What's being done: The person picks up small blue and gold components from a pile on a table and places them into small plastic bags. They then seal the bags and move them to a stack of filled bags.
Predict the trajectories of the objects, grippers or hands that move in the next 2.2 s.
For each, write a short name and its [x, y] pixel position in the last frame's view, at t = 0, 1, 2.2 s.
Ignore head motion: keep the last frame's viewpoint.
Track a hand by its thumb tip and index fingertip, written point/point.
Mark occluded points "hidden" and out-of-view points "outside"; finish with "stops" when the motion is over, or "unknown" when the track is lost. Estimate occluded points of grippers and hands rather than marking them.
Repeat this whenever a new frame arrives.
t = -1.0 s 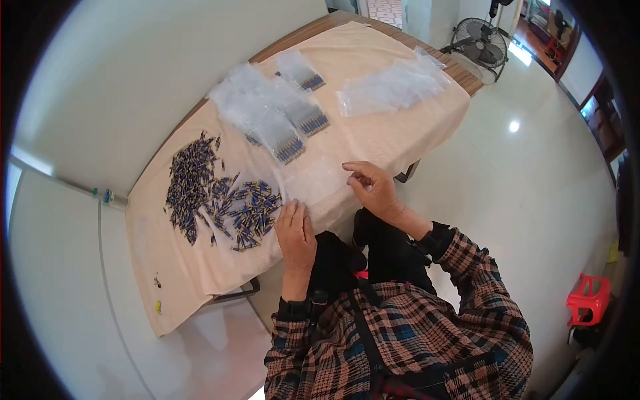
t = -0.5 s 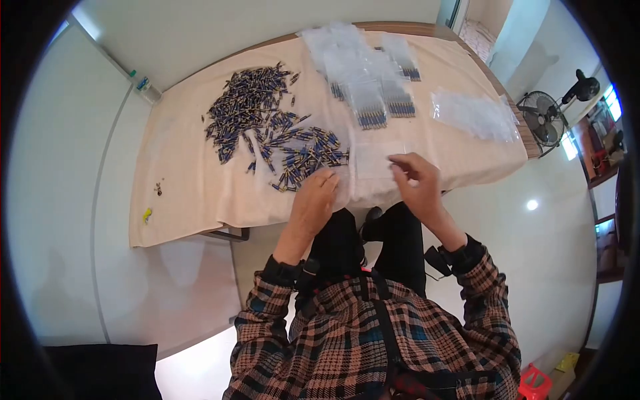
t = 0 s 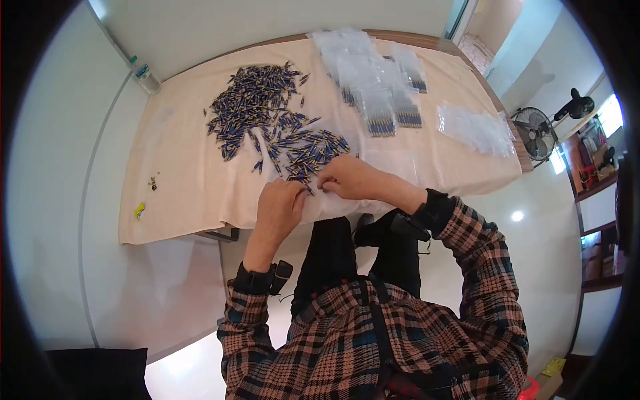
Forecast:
left hand: [299, 192]/[300, 185] [286, 208]/[290, 203] [287, 208]/[291, 204]
right hand: [328, 182]/[321, 180] [312, 139]/[308, 136] [317, 132]/[322, 123]

